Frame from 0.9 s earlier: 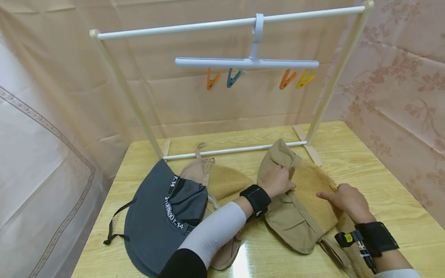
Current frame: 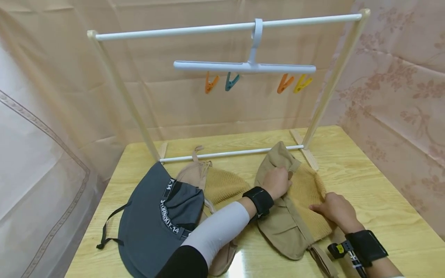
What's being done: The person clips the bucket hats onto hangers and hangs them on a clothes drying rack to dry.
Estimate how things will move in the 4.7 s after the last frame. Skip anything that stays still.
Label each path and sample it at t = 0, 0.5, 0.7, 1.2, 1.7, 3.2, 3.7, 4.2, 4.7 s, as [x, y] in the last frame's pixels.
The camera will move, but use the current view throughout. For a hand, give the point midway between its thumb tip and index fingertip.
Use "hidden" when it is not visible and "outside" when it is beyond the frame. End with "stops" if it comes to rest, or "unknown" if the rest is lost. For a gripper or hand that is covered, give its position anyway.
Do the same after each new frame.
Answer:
straw bucket hat with khaki brim: [295, 201] [296, 201] [296, 201] [295, 200] [295, 199] [295, 194] [295, 192] [294, 189] [293, 185]
left hand: [288, 182] [287, 182] [287, 182] [286, 181] [285, 179] [281, 172] [280, 169] [279, 166] [278, 162]
right hand: [318, 209] [325, 208] [332, 208] [331, 203] [332, 199] [327, 180] [324, 174] [321, 167] [316, 159]

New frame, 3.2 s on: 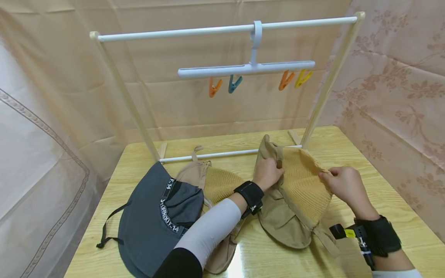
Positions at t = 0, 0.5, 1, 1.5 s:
straw bucket hat with khaki brim: [293, 193] [293, 191] [293, 188] [292, 184]
left hand: [279, 171] [278, 168] [278, 165] [277, 162]
right hand: [325, 179] [322, 173] [319, 165] [314, 158]

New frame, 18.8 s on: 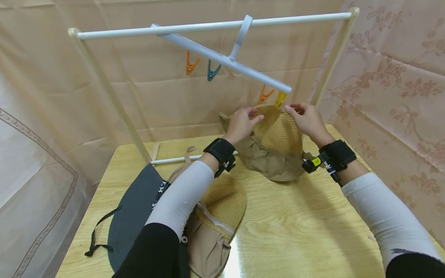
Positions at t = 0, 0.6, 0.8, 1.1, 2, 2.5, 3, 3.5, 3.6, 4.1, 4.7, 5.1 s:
left hand: [261, 113] [258, 118] [255, 120] [251, 124] [242, 136] [235, 144] [228, 153] [223, 160] [223, 161] [223, 166] [221, 168] [220, 169]
right hand: [288, 106] [286, 110] [285, 111] [282, 115] [267, 131] [258, 141] [250, 151] [244, 162] [243, 163] [241, 173] [241, 180] [240, 184]

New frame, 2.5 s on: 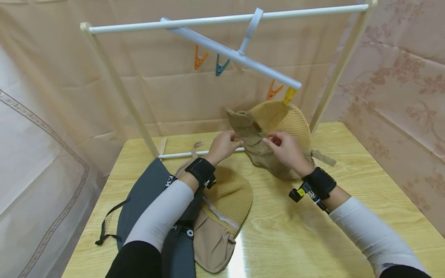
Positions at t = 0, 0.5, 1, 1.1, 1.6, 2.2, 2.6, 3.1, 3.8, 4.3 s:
left hand: [242, 141] [235, 149] [230, 156] [230, 157] [229, 162] [227, 164] [226, 165] [226, 167] [225, 174] [222, 175]
right hand: [265, 138] [257, 148] [250, 158] [250, 160] [247, 170] [247, 177] [246, 180] [245, 186] [247, 188] [248, 188]

